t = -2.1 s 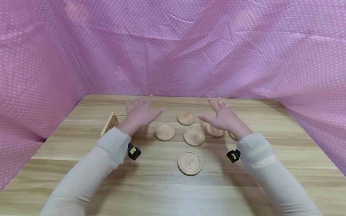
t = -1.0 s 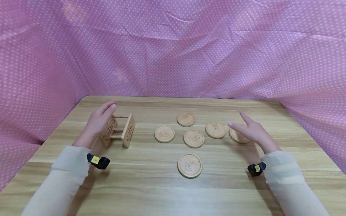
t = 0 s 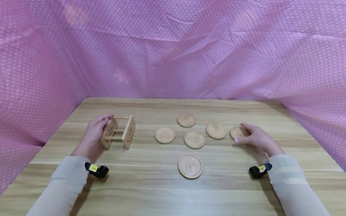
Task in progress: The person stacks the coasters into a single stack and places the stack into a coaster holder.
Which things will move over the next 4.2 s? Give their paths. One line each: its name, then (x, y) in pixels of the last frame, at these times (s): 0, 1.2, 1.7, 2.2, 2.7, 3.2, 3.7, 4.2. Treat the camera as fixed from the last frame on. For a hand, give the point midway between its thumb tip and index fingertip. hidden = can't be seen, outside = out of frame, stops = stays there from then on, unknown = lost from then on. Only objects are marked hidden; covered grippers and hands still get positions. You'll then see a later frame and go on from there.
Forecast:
round wooden coaster: (240, 134) (239, 134) (240, 134) (235, 131) (226, 130) (216, 130) (207, 133) (198, 135)
right hand: (235, 132) (235, 134) (236, 133) (231, 131) (223, 130) (214, 130) (204, 132) (195, 135)

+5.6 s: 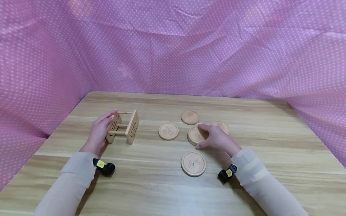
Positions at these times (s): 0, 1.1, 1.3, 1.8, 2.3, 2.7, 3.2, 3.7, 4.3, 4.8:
round wooden coaster: (221, 128) (221, 128) (221, 128) (221, 128) (219, 128) (219, 128) (219, 128) (217, 127) (213, 126) (206, 130)
right hand: (194, 135) (213, 124) (213, 126) (215, 127) (215, 127) (215, 128) (215, 128) (213, 126) (210, 125) (204, 129)

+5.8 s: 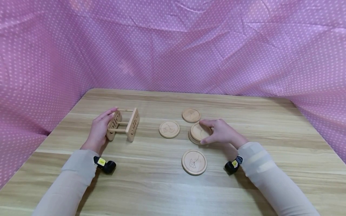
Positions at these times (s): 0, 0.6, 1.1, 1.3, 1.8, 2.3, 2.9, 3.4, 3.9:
right hand: (198, 132) (197, 132) (198, 128) (199, 126) (199, 121) (199, 116) (198, 112) (195, 112) (193, 116)

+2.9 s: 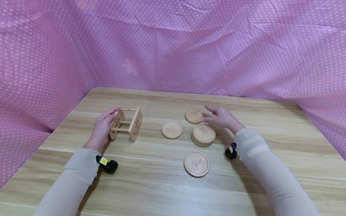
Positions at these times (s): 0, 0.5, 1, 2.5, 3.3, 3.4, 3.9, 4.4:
right hand: (202, 113) (198, 113) (197, 116) (196, 120) (199, 119) (197, 118) (196, 116) (198, 113)

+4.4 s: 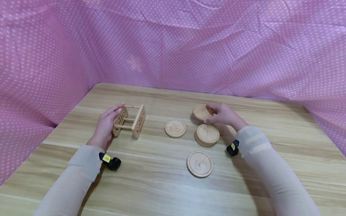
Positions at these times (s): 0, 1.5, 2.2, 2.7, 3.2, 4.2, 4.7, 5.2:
round wooden coaster: (203, 112) (206, 121) (209, 126) (210, 131) (209, 133) stops
right hand: (203, 113) (206, 121) (208, 126) (209, 130) (209, 131) (210, 132) (210, 128) (204, 124)

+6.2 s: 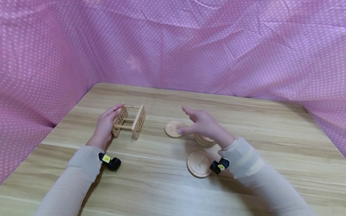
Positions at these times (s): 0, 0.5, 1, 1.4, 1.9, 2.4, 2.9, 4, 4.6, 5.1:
round wooden coaster: (175, 128) (175, 128) (175, 128) (175, 128) (174, 128) (174, 129) (174, 129) (173, 121) (180, 117) (190, 119)
right hand: (177, 119) (171, 122) (170, 124) (171, 125) (173, 135) (174, 135) (173, 136) (173, 128) (180, 124) (190, 126)

